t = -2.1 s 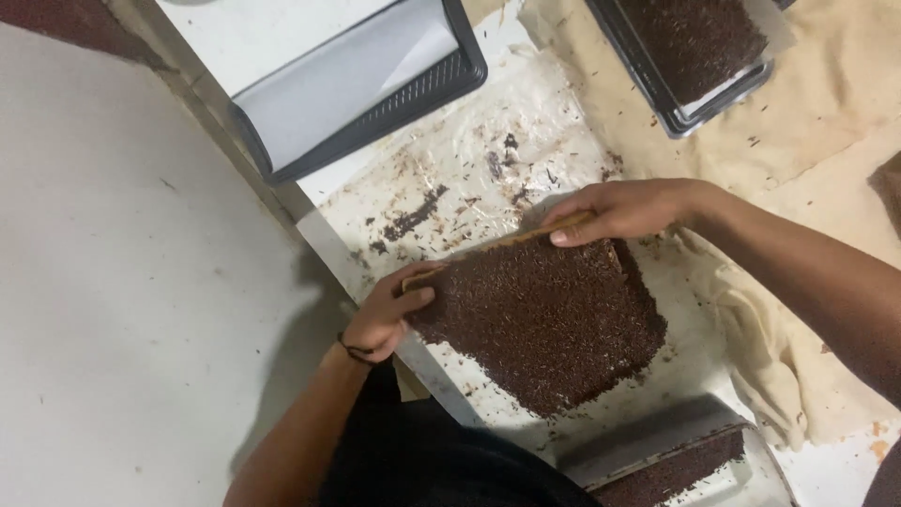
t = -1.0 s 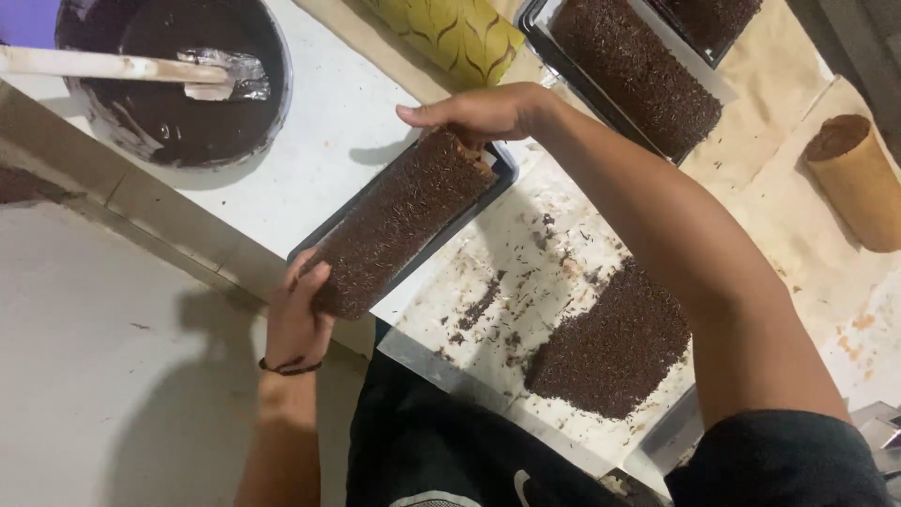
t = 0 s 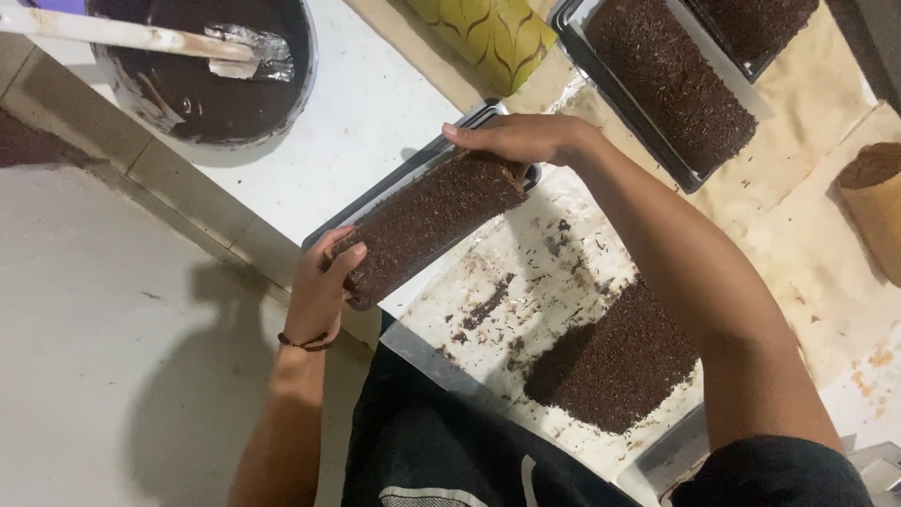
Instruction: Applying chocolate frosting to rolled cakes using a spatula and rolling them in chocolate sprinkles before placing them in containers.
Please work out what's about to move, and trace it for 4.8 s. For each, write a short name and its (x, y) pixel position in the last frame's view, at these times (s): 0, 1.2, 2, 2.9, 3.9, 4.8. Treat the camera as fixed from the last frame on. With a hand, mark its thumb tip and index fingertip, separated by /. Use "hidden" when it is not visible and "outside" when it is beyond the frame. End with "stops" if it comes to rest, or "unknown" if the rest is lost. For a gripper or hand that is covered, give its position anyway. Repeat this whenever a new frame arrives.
chocolate sprinkle-coated roll cake: (427, 223) (429, 207) (429, 207) (413, 220) (529, 253) (869, 323)
black plastic tray with paper liner: (421, 211) (421, 211) (421, 211) (411, 219) (509, 245) (822, 304)
left hand: (370, 238)/(360, 224) (491, 362)/(487, 367) outside (338, 292)/(324, 265) (399, 288)/(402, 240) (805, 242)/(812, 231)
right hand: (437, 126)/(467, 148) (660, 196)/(667, 186) outside (520, 173)/(519, 157) (647, 235)/(660, 211) (882, 375)/(891, 358)

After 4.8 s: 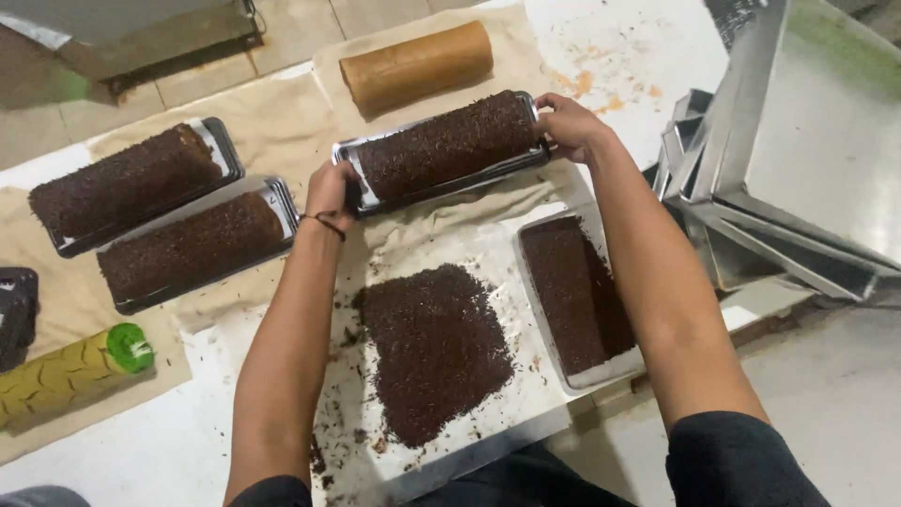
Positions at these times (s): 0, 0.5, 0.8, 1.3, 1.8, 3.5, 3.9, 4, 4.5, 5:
black plastic tray with paper liner: (443, 158) (427, 147) stops
plain golden roll cake: (417, 68) (417, 68) (418, 57) (413, 62) (409, 59) hidden (325, 352) (337, 382) (352, 376) (349, 371)
left hand: (355, 175)/(345, 169) (330, 143)/(329, 164) (369, 94)/(342, 41) (378, 94)/(370, 29) (377, 78)/(363, 36) unknown
right hand: (536, 126)/(528, 109) (522, 108)/(511, 102) (482, 66)/outside unknown

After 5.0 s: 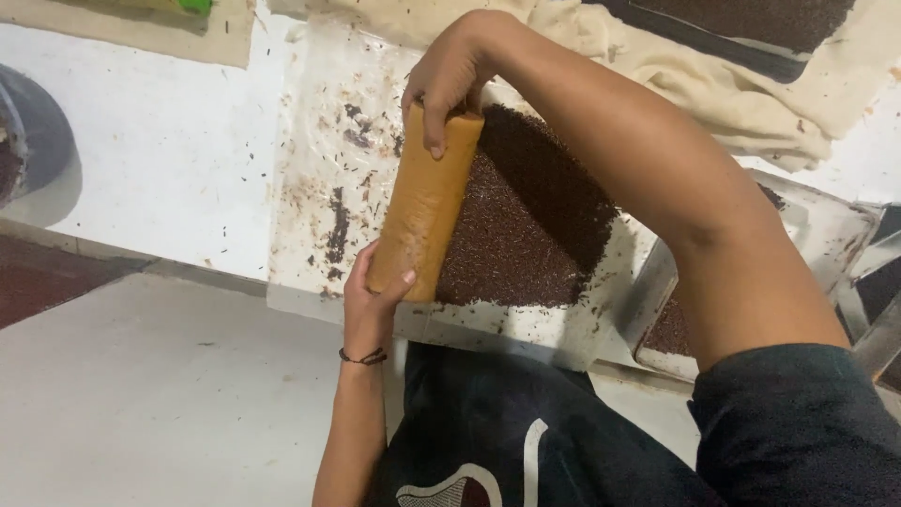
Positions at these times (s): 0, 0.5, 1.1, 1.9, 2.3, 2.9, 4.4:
left hand: (413, 273)/(393, 238) (421, 276)/(366, 250) (364, 339)/(352, 338) (395, 340)/(397, 351) (400, 375)/(393, 373) (527, 360)/(525, 301) (705, 278)/(704, 271)
right hand: (432, 159)/(414, 148) (409, 141)/(407, 90) (476, 343)/(505, 346) (537, 371)/(533, 376) (551, 338)/(562, 324) (513, 354)/(517, 313) (711, 328)/(713, 317)

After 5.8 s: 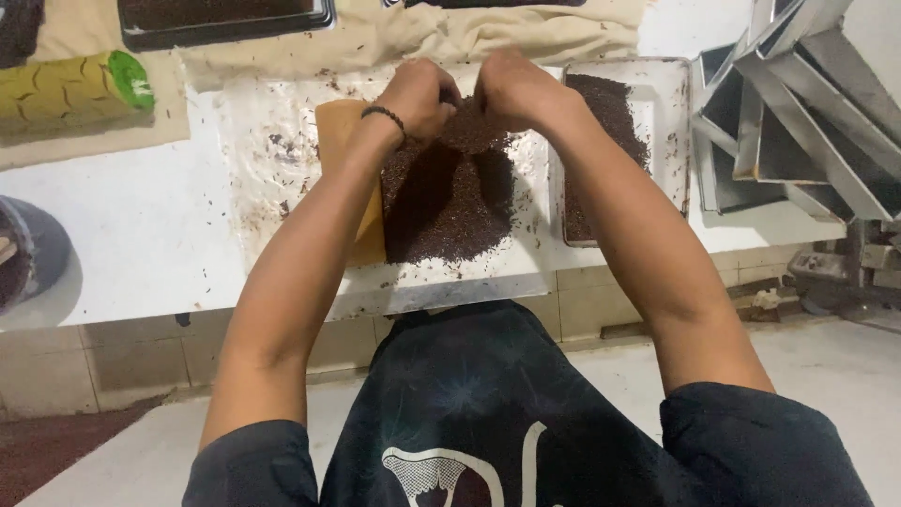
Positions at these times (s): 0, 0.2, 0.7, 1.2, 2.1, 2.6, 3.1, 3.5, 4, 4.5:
chocolate-smeared white parchment sheet: (387, 190) (387, 190) (387, 190) (387, 190) (387, 190) (387, 190) (387, 190) (397, 182) (402, 192) (408, 176)
left hand: (443, 106)/(456, 108) (414, 104)/(430, 107) (407, 159)/(406, 173) (422, 199)/(420, 198) (386, 110)/(399, 124) (445, 157)/(436, 145) (441, 180)/(453, 156) (503, 78)/(509, 72) (518, 80)/(520, 80) (506, 80)/(514, 67)
right hand: (503, 109)/(499, 118) (503, 118)/(495, 116) (496, 164)/(493, 171) (483, 205)/(483, 200) (476, 122)/(461, 131) (484, 147)/(469, 153) (493, 192)/(486, 175) (518, 295)/(553, 297) (523, 282)/(521, 297) (523, 286)/(532, 289)

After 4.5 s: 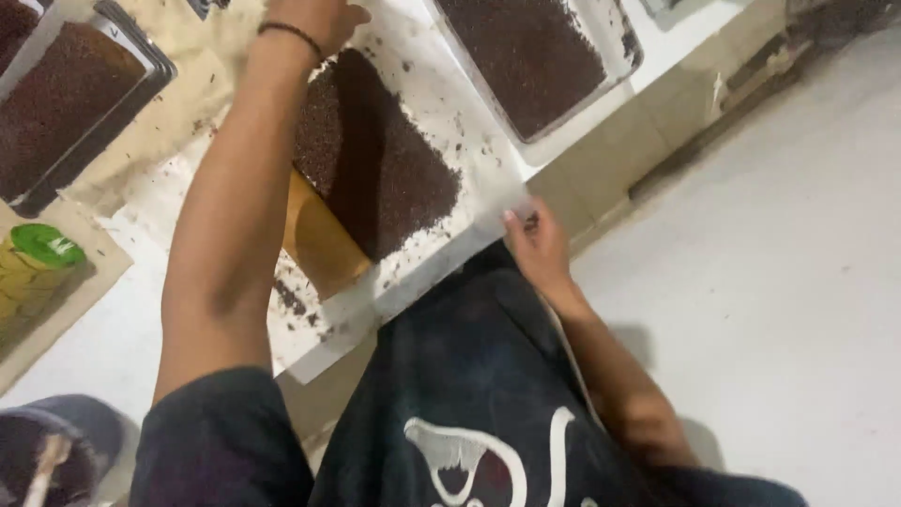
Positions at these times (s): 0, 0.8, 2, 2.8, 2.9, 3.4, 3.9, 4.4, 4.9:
chocolate-smeared white parchment sheet: (345, 190) (327, 213) (338, 189) (338, 197) stops
left hand: (368, 41)/(368, 22) (344, 332)/(345, 339) (176, 155)/(184, 154) (155, 180)/(120, 154) (177, 244)/(151, 231) (267, 359)/(255, 350) (280, 391)/(268, 384) (184, 395)/(149, 384) outside
right hand: (506, 230)/(518, 225) (464, 242)/(471, 259) (307, 28)/(322, 39) (339, 31)/(335, 34) (343, 84)/(319, 69) (328, 220)/(312, 165) (349, 194)/(331, 182) (398, 196)/(375, 178) (254, 315)/(252, 291)

